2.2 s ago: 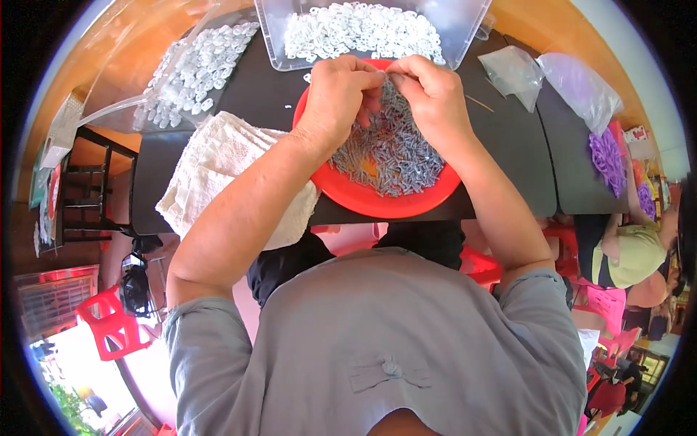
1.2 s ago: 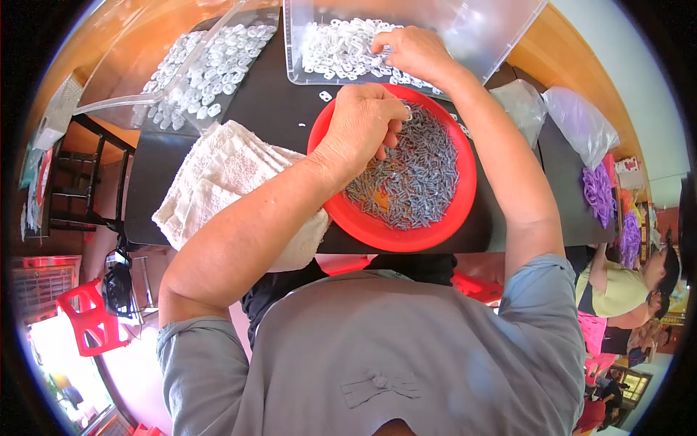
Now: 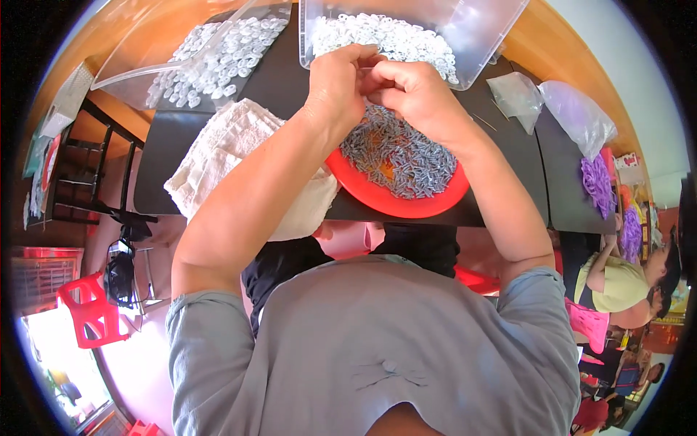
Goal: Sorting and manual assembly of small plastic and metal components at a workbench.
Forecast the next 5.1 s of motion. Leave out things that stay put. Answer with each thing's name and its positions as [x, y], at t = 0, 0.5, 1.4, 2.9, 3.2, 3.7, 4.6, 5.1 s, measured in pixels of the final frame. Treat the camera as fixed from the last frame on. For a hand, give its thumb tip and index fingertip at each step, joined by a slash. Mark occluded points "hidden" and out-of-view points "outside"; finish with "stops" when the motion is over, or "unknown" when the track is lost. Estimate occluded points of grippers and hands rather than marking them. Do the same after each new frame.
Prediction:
small white plastic buckle piece: hidden [363, 87] hidden [423, 82] [424, 81] [425, 83] [418, 88] [419, 73]
left hand: [365, 48]/[374, 52] [365, 47]/[374, 51] [397, 61]/[400, 68] [429, 99]/[426, 74] [428, 96]/[424, 74] [431, 100]/[423, 76] [427, 103]/[418, 84] [414, 71]/[408, 75]
right hand: [374, 93]/[366, 87] [364, 90]/[364, 84] [425, 62]/[420, 54] [434, 75]/[425, 86] [439, 74]/[429, 90] [437, 75]/[429, 93] [432, 83]/[423, 95] [429, 68]/[422, 76]

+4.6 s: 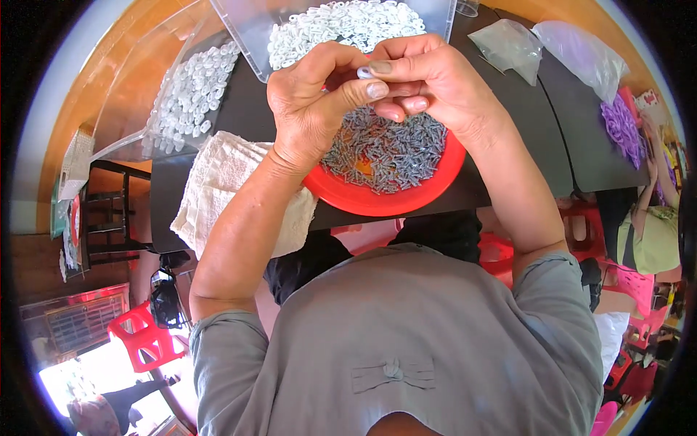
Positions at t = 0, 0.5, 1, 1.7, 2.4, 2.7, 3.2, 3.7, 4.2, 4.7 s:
small white plastic buckle piece: [365, 73] [367, 54] [357, 54] hidden hidden hidden hidden hidden hidden hidden
left hand: [381, 86]/[365, 67] [360, 54]/[357, 60] [354, 55]/[358, 62] [353, 53]/[356, 62] [355, 55]/[359, 62] [369, 52]/[363, 50] [375, 60]/[374, 43] [377, 72]/[370, 54] [374, 66]/[365, 56] [382, 74]/[372, 49]
right hand: [376, 62]/[372, 79] [374, 45]/[372, 56] [369, 49]/[364, 57] [383, 40]/[378, 46] [377, 41]/[372, 54] [386, 35]/[380, 48] [383, 40]/[387, 64] [381, 50]/[384, 75] [380, 52]/[377, 75] [388, 40]/[383, 58]

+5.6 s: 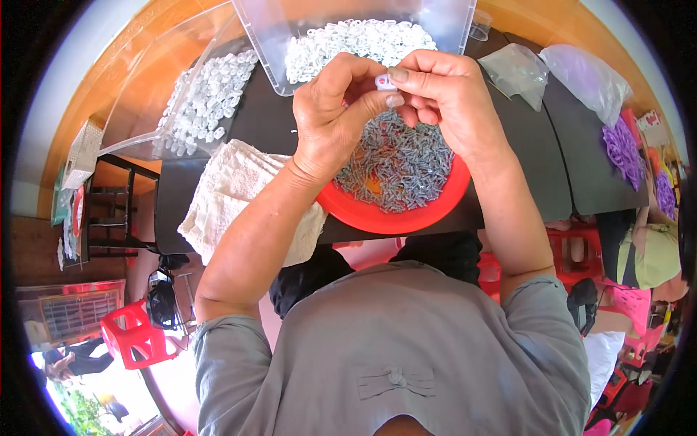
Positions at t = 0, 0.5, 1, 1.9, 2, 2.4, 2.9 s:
left hand: [397, 98]/[382, 81] [395, 99]/[381, 82] [397, 99]/[384, 80] [216, 33]/[207, 26] [289, 49]/[286, 46] [339, 58]/[332, 55] [329, 61]/[323, 56]
right hand: [394, 74]/[392, 88] [395, 75]/[389, 92] [397, 73]/[392, 87] [408, 52]/[401, 63] [417, 53]/[411, 57] [412, 62]/[411, 73] [394, 71]/[396, 82]

